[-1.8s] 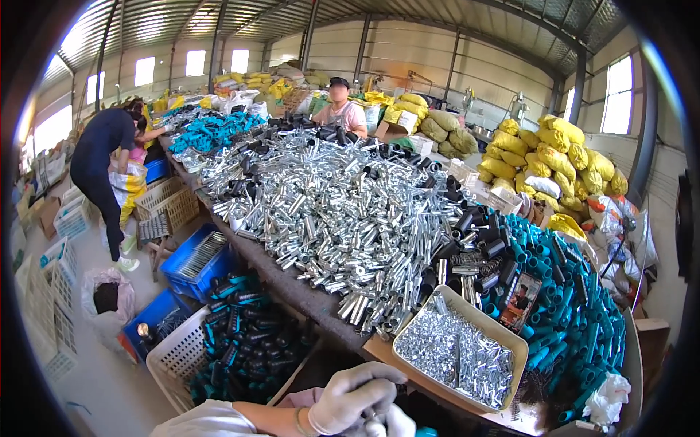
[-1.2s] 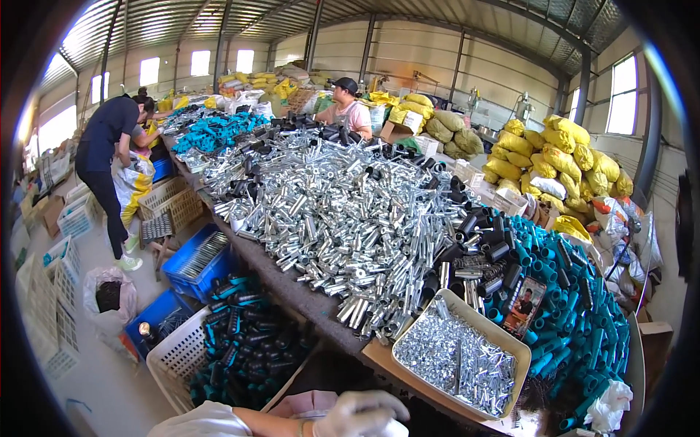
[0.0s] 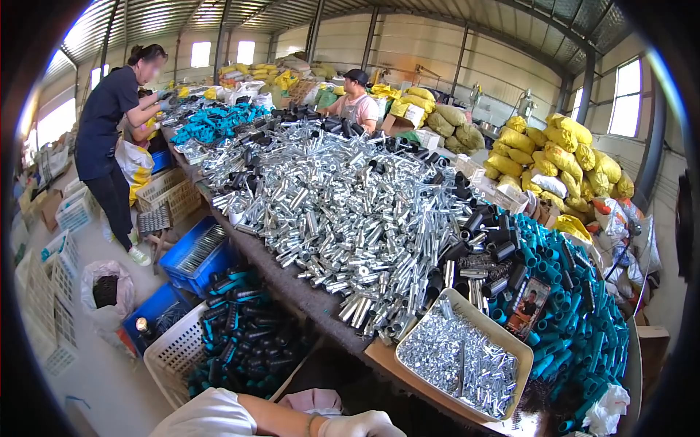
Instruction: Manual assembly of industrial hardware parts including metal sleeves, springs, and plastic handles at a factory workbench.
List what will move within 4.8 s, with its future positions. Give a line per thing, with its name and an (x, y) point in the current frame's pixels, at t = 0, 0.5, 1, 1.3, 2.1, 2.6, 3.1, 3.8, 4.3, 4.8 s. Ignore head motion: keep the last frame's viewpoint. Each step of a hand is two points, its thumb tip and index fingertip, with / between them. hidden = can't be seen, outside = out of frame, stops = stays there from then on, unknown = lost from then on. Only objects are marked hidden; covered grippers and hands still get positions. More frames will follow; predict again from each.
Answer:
teal and black assembled handle: hidden (331, 421) hidden hidden hidden hidden hidden hidden hidden (350, 385)
left hand: outside outside/(352, 418) (348, 423)/(360, 406) (353, 429)/(365, 416) (377, 429)/(375, 422) (374, 423)/(374, 419) (374, 424)/(372, 419) (376, 421)/(373, 421) (377, 430)/(374, 429) (338, 398)/(343, 378)
right hand: outside/(350, 433) (457, 422)/(442, 433) (398, 391)/(391, 393) (392, 389)/(385, 392) (375, 395)/(369, 400) (380, 401)/(377, 398) (378, 400)/(375, 396) (379, 394)/(374, 391) (380, 403)/(380, 401) (410, 406)/(401, 404)

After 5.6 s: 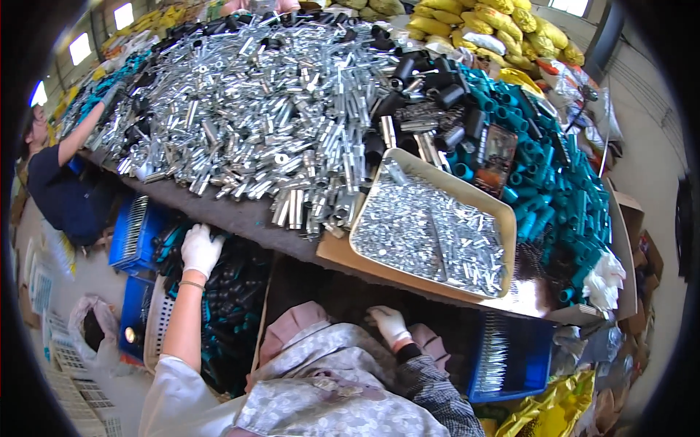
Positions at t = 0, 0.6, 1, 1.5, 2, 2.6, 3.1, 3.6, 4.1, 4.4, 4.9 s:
silver metal sleeve: hidden hidden hidden (396, 251) (405, 269) (383, 299) (368, 336) (359, 306) (374, 349) (385, 369) (355, 349)
slim metal inner shaft: hidden hidden hidden hidden hidden hidden (352, 324) (332, 285) (344, 342) (340, 345) (334, 349)
left hand: (222, 238)/(211, 228) (235, 248)/(228, 233) (314, 245)/(307, 239) (345, 194)/(346, 172) (374, 275)/(380, 257) (360, 196)/(343, 159) (371, 346)/(370, 322) (349, 298)/(336, 260) (359, 358)/(366, 336) (372, 374)/(380, 361) (348, 358)/(349, 343)
right hand: (370, 309)/(365, 309) (406, 228)/(398, 220) (388, 172)/(393, 162) (405, 266)/(402, 251) (408, 287)/(389, 253) (381, 312)/(377, 294) (375, 346)/(356, 327) (392, 332)/(376, 302) (411, 312)/(363, 329) (388, 328)/(357, 350) (494, 349)/(493, 348)

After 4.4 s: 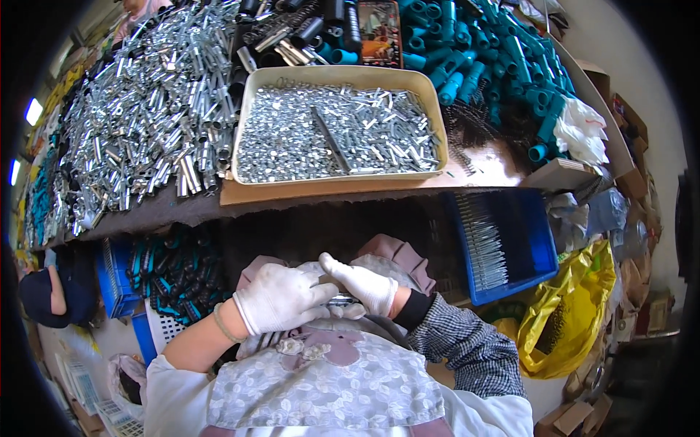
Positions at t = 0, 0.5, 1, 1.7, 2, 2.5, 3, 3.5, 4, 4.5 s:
silver metal sleeve: (341, 299) (309, 287) (319, 286) (319, 264) (323, 260) (240, 232) (249, 247) (261, 270) (279, 283) (292, 287)
slim metal inner shaft: (281, 289) (286, 295) (296, 298) (299, 282) (309, 280) (222, 265) (226, 284) (233, 292) (248, 301) (258, 301)
thin metal needle rod: hidden hidden hidden hidden hidden (281, 255) (286, 268) (336, 234) (326, 256) (323, 272)
small dark coil spring: hidden hidden hidden hidden hidden (255, 200) (267, 217) (285, 252) (308, 268) hidden
left hand: (327, 309)/(330, 291) (304, 300)/(300, 283) (314, 298)/(312, 283) (316, 283)/(313, 266) (323, 284)/(315, 259) (240, 253)/(232, 233) (246, 275)/(235, 250) (255, 292)/(247, 272) (273, 302)/(269, 280) (283, 306)/(279, 285)
right hand: (325, 251)/(309, 288) (481, 238)/(480, 237) (458, 195)/(460, 187) (456, 217)/(458, 213) (380, 248)/(380, 234) (283, 266)/(274, 249) (287, 275)/(281, 265) (356, 230)/(352, 228) (328, 262)/(326, 255) (311, 288)/(315, 266)

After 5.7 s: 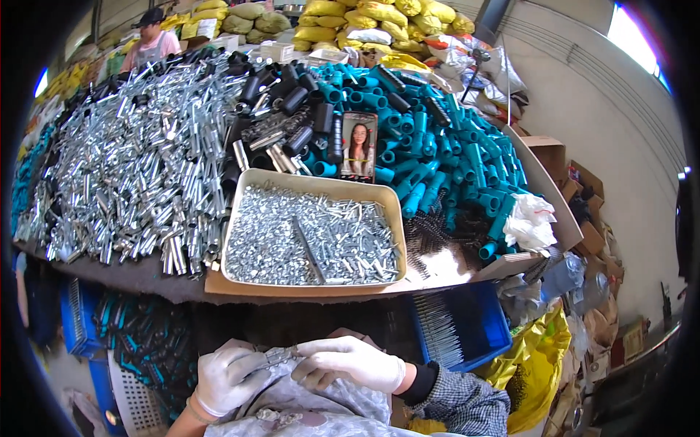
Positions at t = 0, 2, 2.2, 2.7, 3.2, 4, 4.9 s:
teal plastic handle housing: hidden (301, 390) (303, 395) (299, 383) (301, 361) (283, 362) (290, 371)
left hand: (267, 375)/(262, 360) (287, 410)/(286, 381) (289, 414)/(288, 385) (307, 395)/(307, 366) (297, 382)/(291, 352) (285, 374)/(281, 348) (286, 383)/(284, 358)
right hand: (315, 355)/(295, 354) (310, 396)/(297, 368) (313, 390)/(297, 361) (309, 369)/(297, 349) (351, 230)/(355, 231) (303, 360)/(302, 354) (302, 364)/(299, 357)

